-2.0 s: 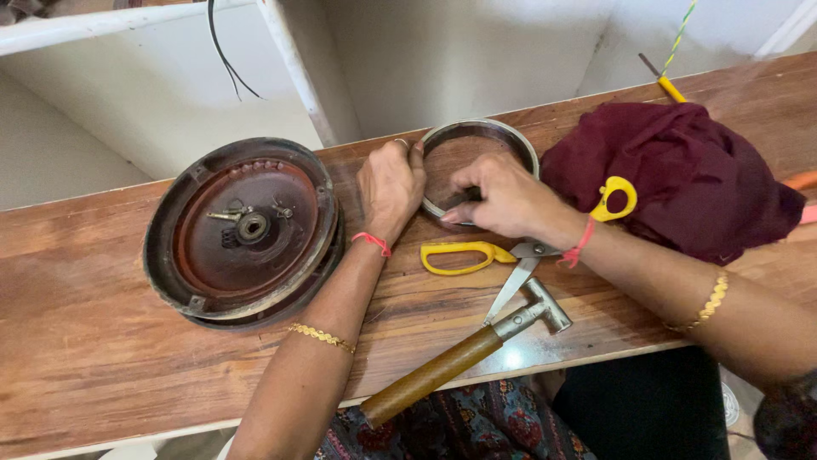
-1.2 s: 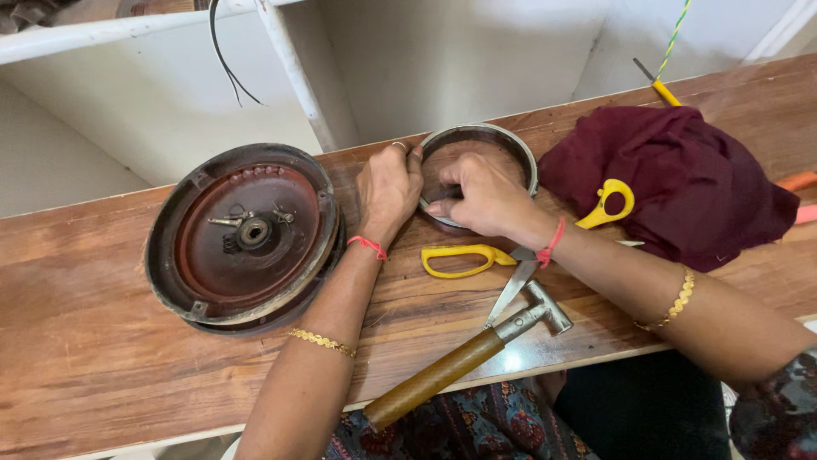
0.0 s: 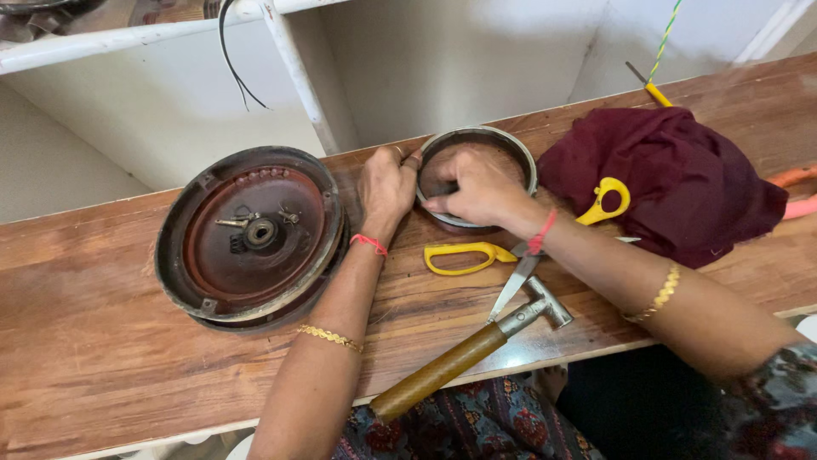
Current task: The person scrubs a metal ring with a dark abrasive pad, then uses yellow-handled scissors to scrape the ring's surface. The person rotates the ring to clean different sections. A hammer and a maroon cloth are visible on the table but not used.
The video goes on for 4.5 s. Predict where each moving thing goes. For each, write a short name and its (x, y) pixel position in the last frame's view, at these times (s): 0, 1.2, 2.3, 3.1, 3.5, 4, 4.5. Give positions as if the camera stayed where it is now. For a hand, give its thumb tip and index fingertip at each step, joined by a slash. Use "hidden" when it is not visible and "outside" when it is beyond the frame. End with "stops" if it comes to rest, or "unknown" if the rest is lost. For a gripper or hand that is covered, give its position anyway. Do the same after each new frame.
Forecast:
dark abrasive pad: (439, 189) (470, 203) (475, 197) (448, 200) (434, 191) (440, 195) (466, 199)
right hand: (429, 207)/(437, 192) (458, 227)/(471, 213) (465, 221)/(472, 215) (438, 218)/(455, 205) (423, 208)/(437, 198) (435, 214)/(449, 201) (455, 228)/(470, 208)

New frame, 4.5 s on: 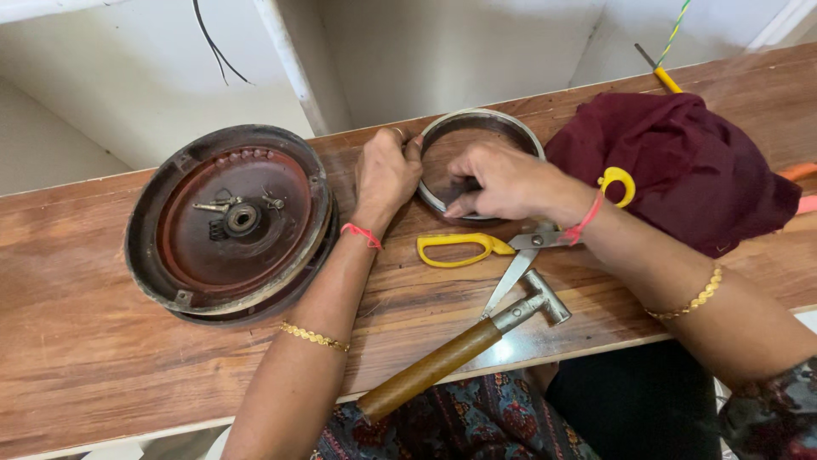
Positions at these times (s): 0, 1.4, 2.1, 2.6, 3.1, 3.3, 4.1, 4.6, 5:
dark abrasive pad: (462, 189) (486, 170) (445, 186) (435, 184) (446, 191) (437, 182) (504, 195) (477, 187) (447, 188)
left hand: (418, 138)/(409, 144) (435, 153)/(423, 136) (422, 142)/(418, 130) (420, 148)/(418, 134) (421, 147)/(418, 135) (420, 148)/(416, 137) (433, 178)/(413, 165) (418, 140)/(406, 145) (414, 137)/(410, 137)
right hand: (450, 220)/(466, 199) (472, 198)/(480, 189) (435, 203)/(454, 193) (430, 200)/(447, 193) (438, 210)/(452, 196) (422, 200)/(440, 184) (499, 226)/(515, 205) (469, 213)/(478, 200) (439, 210)/(455, 194)

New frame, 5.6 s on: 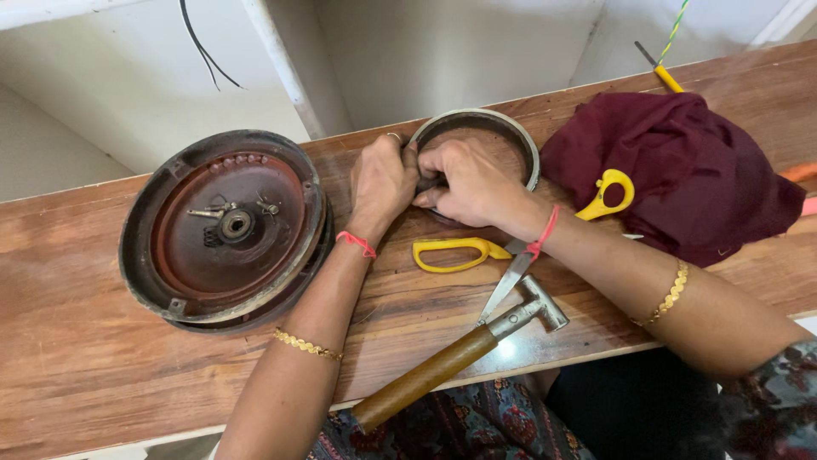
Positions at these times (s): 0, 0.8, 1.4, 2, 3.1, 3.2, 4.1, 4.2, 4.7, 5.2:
dark abrasive pad: (429, 183) (475, 197) (497, 188) (475, 189) (434, 179) (461, 188) (440, 185) (451, 186) (437, 187) (488, 173)
left hand: (413, 143)/(408, 143) (416, 143)/(409, 142) (439, 189)/(406, 167) (416, 149)/(401, 145) (416, 146)/(402, 150) (416, 145)/(400, 151) (415, 147)/(400, 151) (416, 147)/(400, 152) (418, 147)/(402, 150) (419, 173)/(408, 153)
right hand: (414, 200)/(429, 186) (469, 225)/(475, 207) (486, 223)/(496, 204) (467, 216)/(473, 201) (423, 202)/(444, 185) (453, 216)/(469, 195) (431, 205)/(453, 187) (443, 207)/(462, 190) (427, 203)/(442, 190) (477, 200)/(490, 189)

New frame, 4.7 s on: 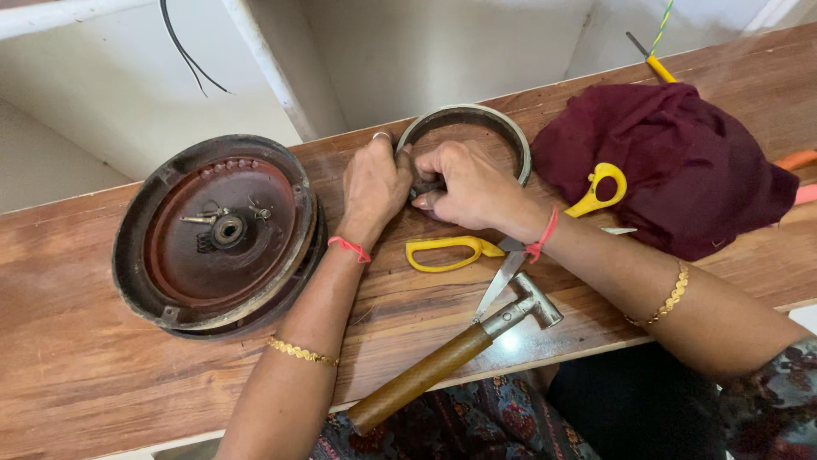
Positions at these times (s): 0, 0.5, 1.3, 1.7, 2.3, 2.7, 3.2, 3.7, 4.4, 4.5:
metal ring: (463, 164) (463, 172) (466, 174) (469, 172) (470, 170) (464, 171) (470, 172) (472, 158) (449, 135) (443, 134)
dark abrasive pad: (426, 185) (476, 170) (449, 195) (418, 185) (424, 184) (488, 191) (520, 115) (540, 68) (518, 82) (512, 91)
left hand: (407, 146)/(391, 149) (410, 172)/(398, 152) (408, 144)/(397, 143) (407, 145)/(400, 142) (408, 146)/(400, 143) (407, 146)/(401, 144) (459, 158)/(412, 138) (520, 202)/(495, 186) (384, 100)/(398, 138) (371, 96)/(383, 143)
right hand: (418, 202)/(432, 189) (467, 197)/(480, 187) (436, 219)/(472, 193) (407, 205)/(426, 191) (415, 207)/(438, 189) (485, 231)/(492, 214) (507, 143)/(515, 134) (525, 56)/(531, 64) (498, 91)/(507, 92) (492, 106)/(502, 104)

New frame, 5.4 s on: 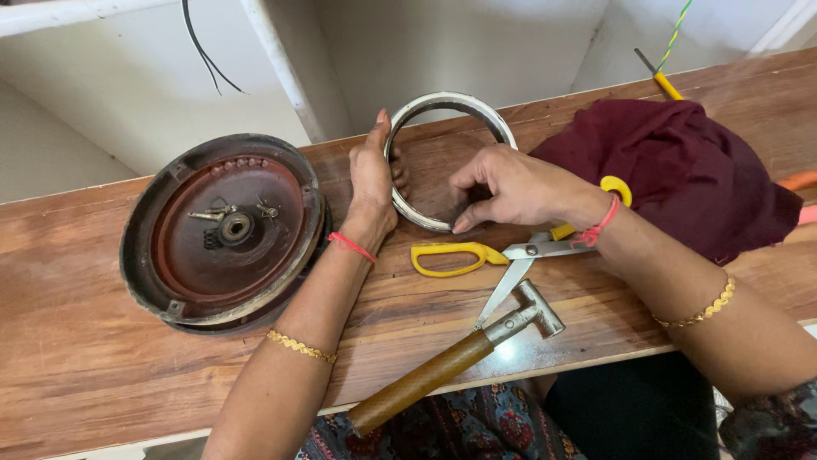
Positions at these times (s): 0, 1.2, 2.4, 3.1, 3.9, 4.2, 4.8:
dark abrasive pad: (468, 201) (457, 207) (451, 205) (460, 205) (440, 204) (460, 207) (466, 201)
left hand: (379, 111)/(390, 153) (380, 113)/(392, 147) (399, 116)/(408, 135) stops
right hand: (456, 236)/(465, 220) (445, 237)/(460, 214) (440, 231)/(445, 222) (447, 219)/(454, 206) (432, 218)/(437, 206) (455, 224)/(460, 208) (460, 220)/(470, 208)

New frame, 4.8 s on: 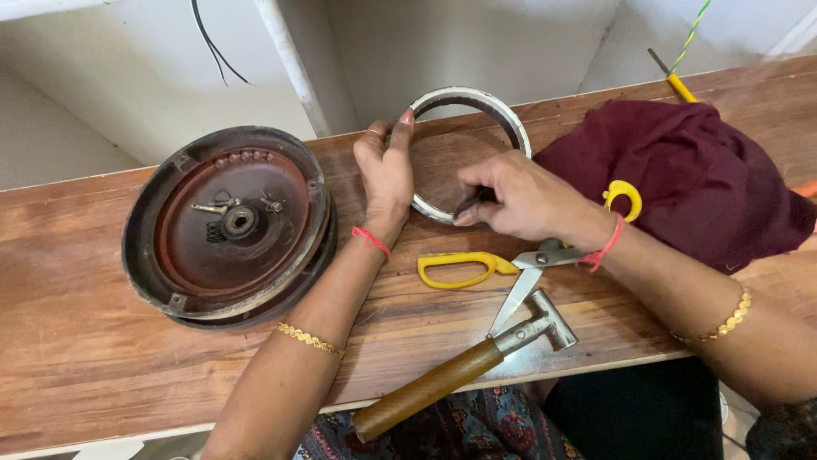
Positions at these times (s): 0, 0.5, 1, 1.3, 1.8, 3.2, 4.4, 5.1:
dark abrasive pad: (474, 201) (480, 199) (474, 197) (464, 202) (453, 202) (488, 191) (467, 208) (459, 206)
left hand: (407, 115)/(412, 129) (406, 116)/(412, 129) (406, 115)/(409, 129) (406, 116)/(411, 127) (403, 115)/(411, 126) (387, 103)/(397, 152) (404, 113)/(419, 144) (402, 112)/(409, 154)
right hand: (467, 219)/(477, 207) (467, 222)/(485, 206) (463, 222)/(468, 211) (457, 222)/(455, 208) (441, 220)/(446, 212) (469, 218)/(459, 210) (459, 242)/(462, 227) (447, 231)/(461, 214)

